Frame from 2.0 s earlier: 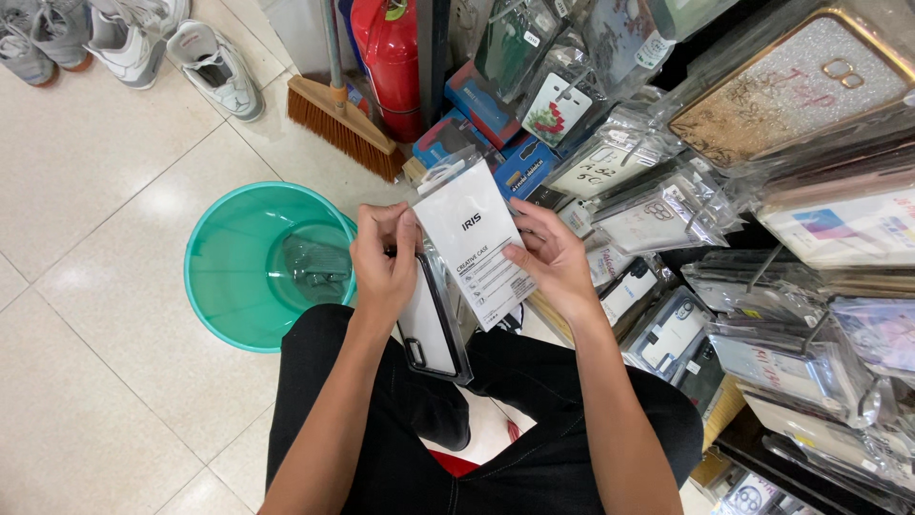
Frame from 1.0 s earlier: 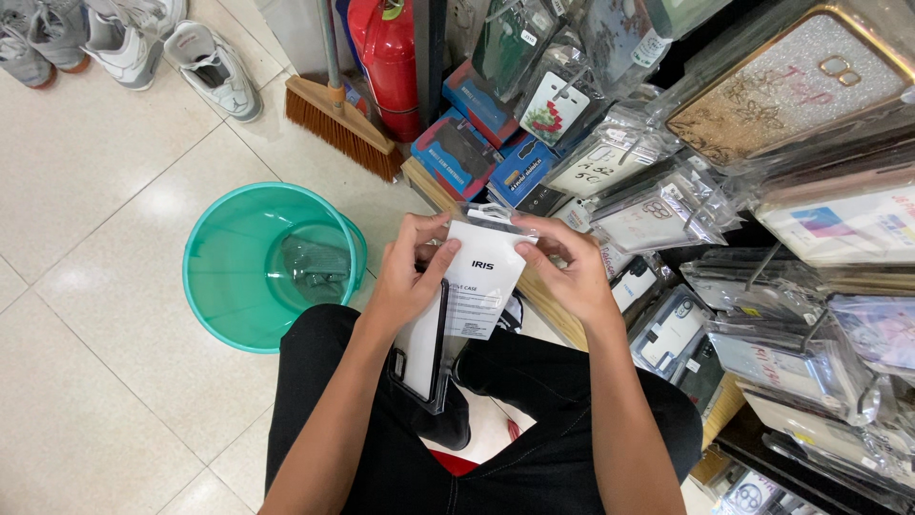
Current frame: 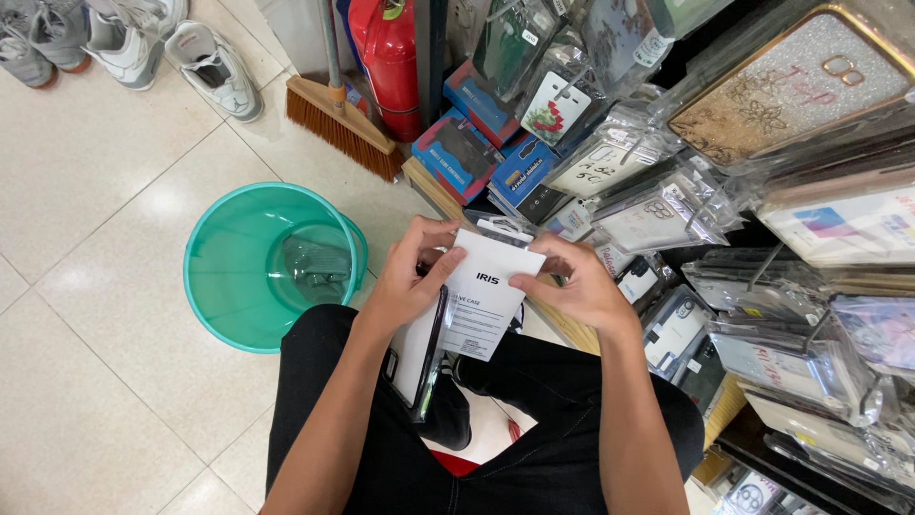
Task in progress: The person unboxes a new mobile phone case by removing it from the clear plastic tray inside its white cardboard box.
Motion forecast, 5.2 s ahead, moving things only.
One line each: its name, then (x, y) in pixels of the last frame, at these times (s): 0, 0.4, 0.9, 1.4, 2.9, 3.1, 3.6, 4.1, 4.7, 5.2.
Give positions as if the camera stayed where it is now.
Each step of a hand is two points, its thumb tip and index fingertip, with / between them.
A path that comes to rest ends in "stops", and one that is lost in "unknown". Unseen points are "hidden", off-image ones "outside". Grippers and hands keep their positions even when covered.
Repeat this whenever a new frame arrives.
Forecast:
black-rimmed phone case in clear tray: (420, 339) (429, 331) (442, 332) (442, 332) (408, 287) (405, 264) (408, 214) (423, 196) (403, 175) (407, 169)
clear IRIS package with white card, marked C53: (483, 290) (486, 278) (485, 270) (486, 272) (532, 307) (539, 308) (552, 318) (540, 302) (518, 303) (500, 317)
left hand: (460, 248)/(459, 225) (452, 242)/(445, 221) (448, 232)/(440, 215) (448, 231)/(441, 215) (308, 185)/(381, 214) (336, 179)/(373, 200) (335, 154)/(349, 167) (355, 169)/(371, 170) (327, 131)/(337, 127) (343, 104)/(352, 100)
right hand: (510, 283)/(518, 263) (517, 257)/(542, 222) (515, 235)/(535, 218) (517, 228)/(534, 213) (528, 247)/(500, 234) (529, 235)/(481, 228) (604, 237)/(483, 235) (596, 214)/(499, 221) (563, 222)/(525, 222) (520, 244)/(506, 233)

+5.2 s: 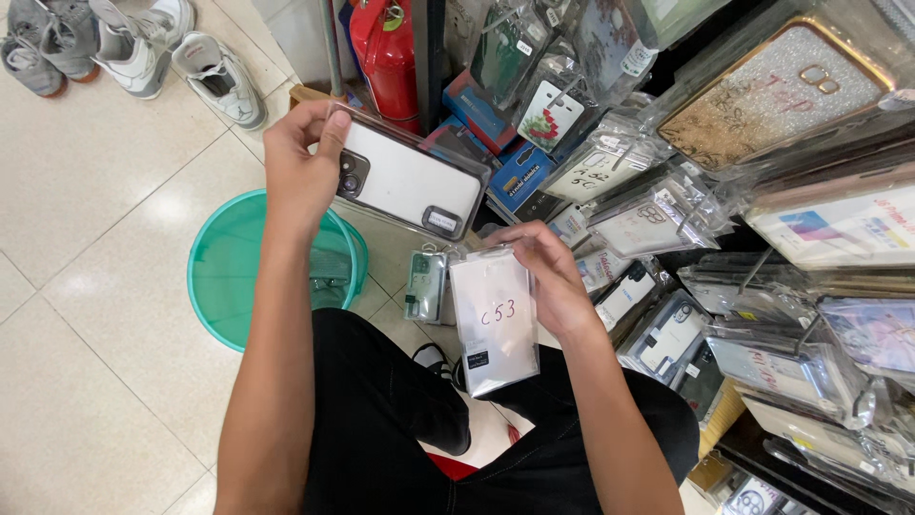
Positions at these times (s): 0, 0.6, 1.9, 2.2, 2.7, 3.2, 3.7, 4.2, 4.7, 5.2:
black-rimmed phone case in clear tray: (405, 175) (424, 182) (431, 160) (432, 172) (433, 165) (429, 171) (426, 179) (446, 175) (453, 190) (454, 188)
left hand: (343, 112)/(352, 108) (383, 107)/(391, 115) (426, 173)/(424, 175) (423, 175)/(426, 176) (423, 171)/(423, 169) (415, 169)/(418, 171) (412, 174)/(417, 175) (435, 194)/(429, 183) (452, 213)/(448, 203) (454, 202)/(453, 190)
right hand: (514, 247)/(500, 237) (510, 249)/(504, 245) (512, 237)/(507, 230) (510, 237)/(503, 234) (510, 242)/(504, 241) (508, 251)/(503, 252) (509, 253)/(502, 256) (514, 253)/(506, 256) (517, 248)/(510, 247) (506, 248)/(500, 246)

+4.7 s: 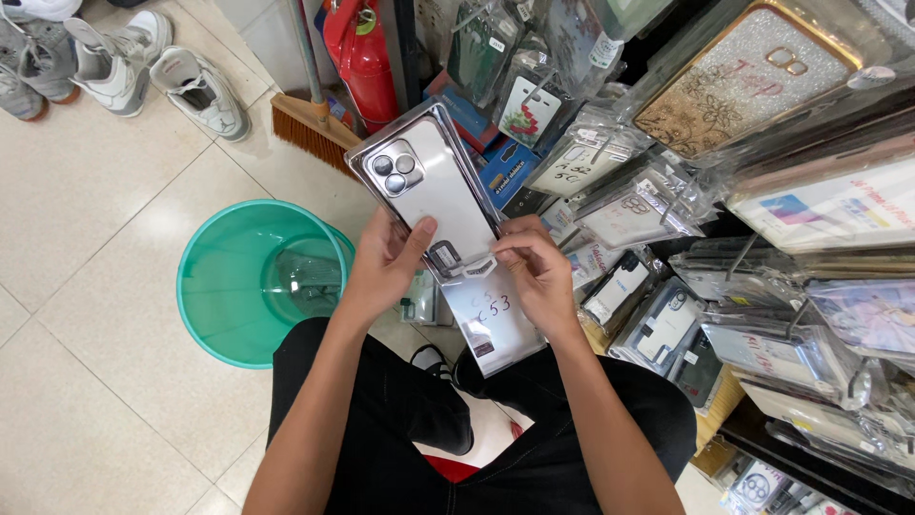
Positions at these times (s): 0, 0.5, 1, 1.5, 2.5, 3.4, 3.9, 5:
black-rimmed phone case in clear tray: (429, 193) (429, 192) (427, 196) (429, 196) (434, 336) (421, 352) (423, 374) (430, 358)
clear IRIS package with white card, marked C53: (493, 312) (494, 315) (495, 318) (500, 314) (531, 285) (528, 271) (533, 281) (524, 304)
left hand: (430, 216)/(425, 207) (429, 206)/(428, 194) (424, 204)/(424, 194) (427, 221)/(428, 210) (455, 333)/(479, 313) (446, 338)/(480, 307) (472, 339)/(456, 326) (458, 324)/(436, 329)
right hand: (499, 247)/(491, 247) (487, 248)/(480, 247) (484, 255)/(477, 254) (498, 253)/(489, 255) (537, 293)/(524, 315) (501, 307)/(550, 330) (517, 320)/(531, 286) (506, 326)/(517, 287)

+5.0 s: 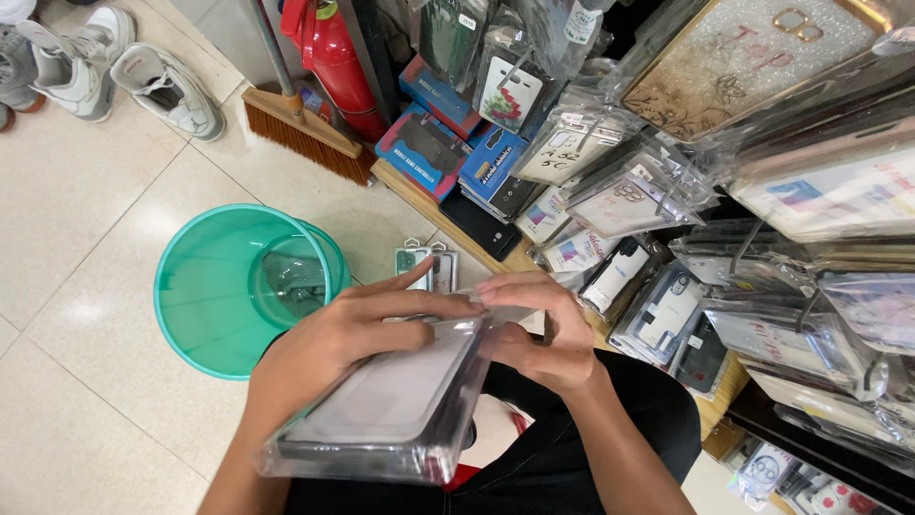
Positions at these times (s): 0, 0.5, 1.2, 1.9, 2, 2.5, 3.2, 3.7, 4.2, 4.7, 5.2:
black-rimmed phone case in clear tray: (393, 393) (457, 260) (457, 202) (438, 193) (422, 183) (411, 191) (407, 200) (388, 195) (375, 182) (366, 184) (383, 194)
clear IRIS package with white card, marked C53: (506, 315) (481, 318) (474, 330) (468, 336) (469, 336) (471, 340) (479, 335) (455, 322) (452, 327) stops
left hand: (422, 355)/(402, 356) (461, 292)/(448, 290) (437, 230)/(420, 173) (404, 195)/(350, 117) (393, 185)/(336, 112) (389, 190)/(337, 133) (401, 228)/(401, 217) (376, 222)/(373, 207) (373, 225)/(360, 206) (374, 231)/(354, 200) (390, 240)/(368, 200)
right hand: (488, 339)/(497, 296) (501, 275)/(481, 288) (487, 241)/(479, 239) (474, 246)/(468, 247) (474, 246)/(468, 247) (468, 251)/(465, 247) (466, 251)/(464, 245) (459, 250)/(454, 243) (464, 252)/(461, 254) (463, 254)/(457, 261) (465, 253)/(459, 264)

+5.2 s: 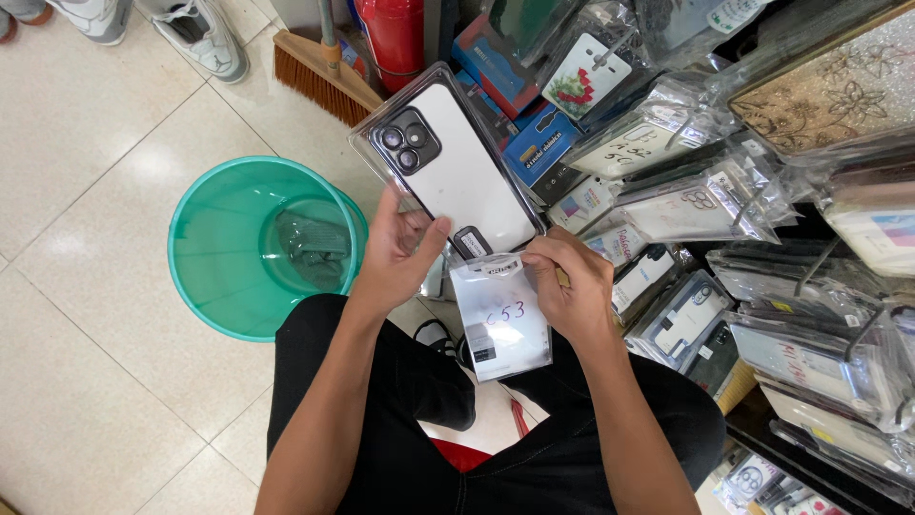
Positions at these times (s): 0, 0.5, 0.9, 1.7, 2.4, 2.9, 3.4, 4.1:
black-rimmed phone case in clear tray: (449, 169) (445, 179) (450, 191) (479, 236) (500, 290) (516, 307) (501, 288) (511, 311)
clear IRIS package with white card, marked C53: (502, 315) (506, 315) (515, 321) (510, 304) (507, 309) (518, 308) (501, 291) (511, 313)
left hand: (450, 219)/(432, 173) (447, 235)/(435, 182) (449, 240)/(440, 188) (462, 273)/(480, 247) (484, 228)/(497, 209) (506, 265)/(508, 247) (491, 233)/(497, 222) (493, 234)/(501, 234)
right hand: (531, 243)/(522, 254) (530, 242)/(520, 249) (533, 242)/(527, 242) (527, 252)/(513, 262) (523, 236)/(519, 236) (538, 224)/(534, 226) (548, 221)/(545, 226) (550, 226)/(548, 226)

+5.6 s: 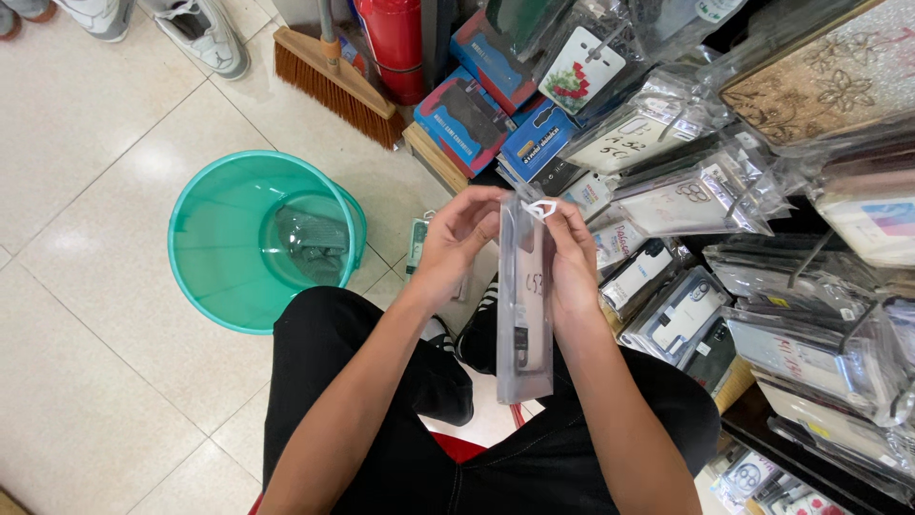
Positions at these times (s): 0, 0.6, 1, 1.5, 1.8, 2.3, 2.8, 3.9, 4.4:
black-rimmed phone case in clear tray: (528, 293) (519, 284) (521, 292) (489, 302) (501, 320) (518, 335) (528, 345) (515, 341) (508, 342)
clear IRIS package with white card, marked C53: (529, 296) (520, 287) (521, 296) (492, 304) (504, 320) (520, 335) (529, 345) (517, 341) (511, 342)
left hand: (503, 214)/(508, 192) (495, 203)/(498, 189) (491, 202)/(493, 202) (476, 213)/(473, 220) (485, 228)/(482, 235) (510, 274)/(507, 259) (524, 282)/(515, 283) (501, 281)/(499, 268) (492, 265)/(487, 267)
right hand: (550, 206)/(542, 205) (550, 197)/(541, 195) (545, 201)/(537, 200) (542, 204)/(534, 205) (538, 212)/(527, 214) (541, 218)/(535, 225) (526, 237)/(533, 231) (534, 225)/(531, 229) (531, 222)/(523, 235)

